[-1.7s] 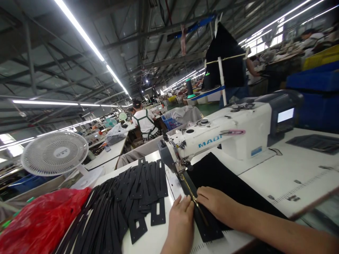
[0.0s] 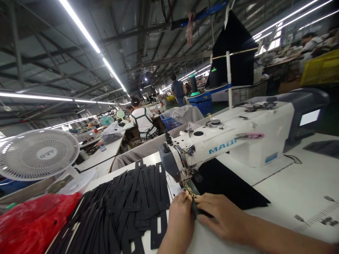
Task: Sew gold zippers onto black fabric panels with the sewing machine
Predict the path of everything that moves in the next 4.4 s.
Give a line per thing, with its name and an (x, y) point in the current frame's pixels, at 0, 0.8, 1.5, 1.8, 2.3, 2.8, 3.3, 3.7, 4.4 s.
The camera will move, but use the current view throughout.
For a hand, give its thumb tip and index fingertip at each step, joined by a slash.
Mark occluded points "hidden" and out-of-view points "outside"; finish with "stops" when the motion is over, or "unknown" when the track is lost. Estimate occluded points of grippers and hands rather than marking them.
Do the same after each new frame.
black fabric panel with gold zipper: (222, 187) (217, 183) (223, 185) (223, 186) (223, 186) (221, 181) (211, 183) (210, 181) (216, 180)
left hand: (186, 209)/(195, 199) (193, 219)/(195, 200) (194, 220)/(199, 200) (193, 221)/(198, 200) (187, 217)/(197, 204) (188, 212)/(197, 200) (187, 213)/(188, 211) (185, 213)/(194, 207) (187, 208)/(195, 205)
right hand: (199, 212)/(197, 213) (194, 197)/(188, 196) (190, 185)/(189, 187) (185, 174)/(189, 177) (204, 207)/(192, 205) (200, 201)/(190, 199) (221, 177)/(223, 175) (231, 174)/(226, 174) (203, 204)/(193, 197)

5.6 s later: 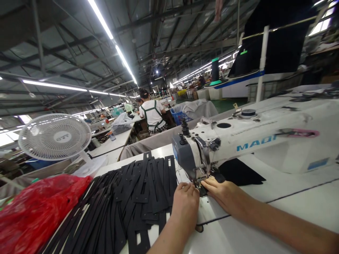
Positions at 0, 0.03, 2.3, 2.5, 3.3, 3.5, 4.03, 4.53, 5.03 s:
black fabric panel with gold zipper: (230, 173) (230, 172) (251, 200) (253, 204) (262, 221) (265, 231) (258, 227) (254, 215) (257, 218)
left hand: (197, 191)/(200, 192) (197, 191)/(200, 192) (228, 242)/(229, 226) unknown

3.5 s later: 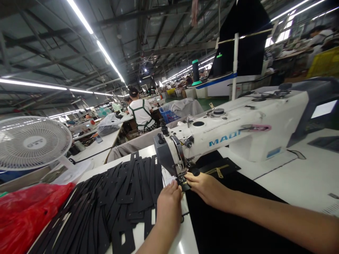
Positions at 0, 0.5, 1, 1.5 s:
black fabric panel with gold zipper: (233, 215) (229, 212) (226, 202) (228, 205)
right hand: (191, 187)/(186, 191) (190, 183)/(185, 185) (190, 181)/(184, 184) (189, 184)/(183, 174)

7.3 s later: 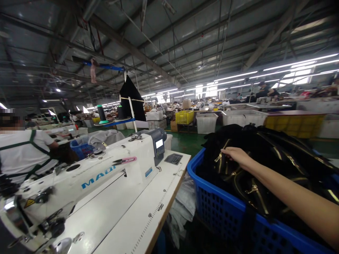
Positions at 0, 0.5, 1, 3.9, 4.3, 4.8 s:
black fabric panel with gold zipper: (222, 159) (216, 144) (122, 249) (140, 252) (136, 249) (136, 245)
right hand: (219, 149)/(223, 155) (214, 125)/(223, 132) (120, 234)/(120, 245) outside/(77, 253) (122, 191)/(126, 196) (123, 188)/(128, 194)

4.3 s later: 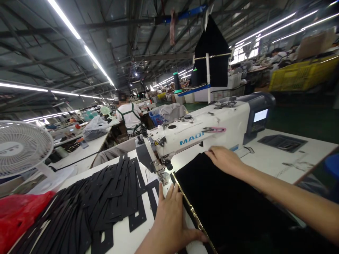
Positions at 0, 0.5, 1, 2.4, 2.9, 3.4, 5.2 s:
black fabric panel with gold zipper: (230, 208) (226, 203) (231, 211) (222, 209) (215, 200) (218, 193) (214, 190)
black slotted facing strip: (157, 203) (157, 203) (157, 203) (157, 203) (159, 211) (161, 218) (173, 196)
left hand: (211, 245)/(189, 187) (202, 242)/(178, 182) (200, 240)/(177, 182) outside/(172, 192) unknown
right hand: (204, 153)/(206, 159) (202, 151)/(207, 158) (204, 156)/(203, 152) (178, 192)/(174, 177) (176, 188)/(171, 174) (180, 198)/(173, 183) (174, 205)/(166, 189)

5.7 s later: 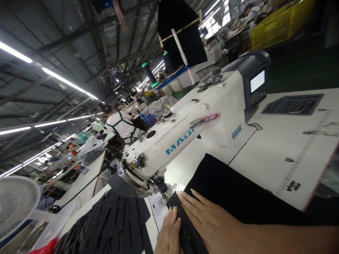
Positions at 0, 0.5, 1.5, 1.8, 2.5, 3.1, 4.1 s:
black fabric panel with gold zipper: (230, 201) (210, 197) (209, 200) (207, 198) (206, 200) (206, 199) (217, 207)
black slotted facing strip: (185, 229) (183, 227) (180, 230) (179, 229) (181, 228) (179, 227) (184, 234)
left hand: (169, 237)/(180, 219) (168, 218)/(174, 206) (168, 224)/(173, 209) (163, 223)/(170, 207) (168, 219)/(172, 206) (164, 219)/(172, 206) (171, 240)/(178, 221)
right hand: (189, 237)/(177, 209) (182, 222)/(167, 206) (182, 225)/(163, 209) (179, 223)/(162, 208) (183, 220)/(165, 206) (178, 222)/(161, 205) unknown

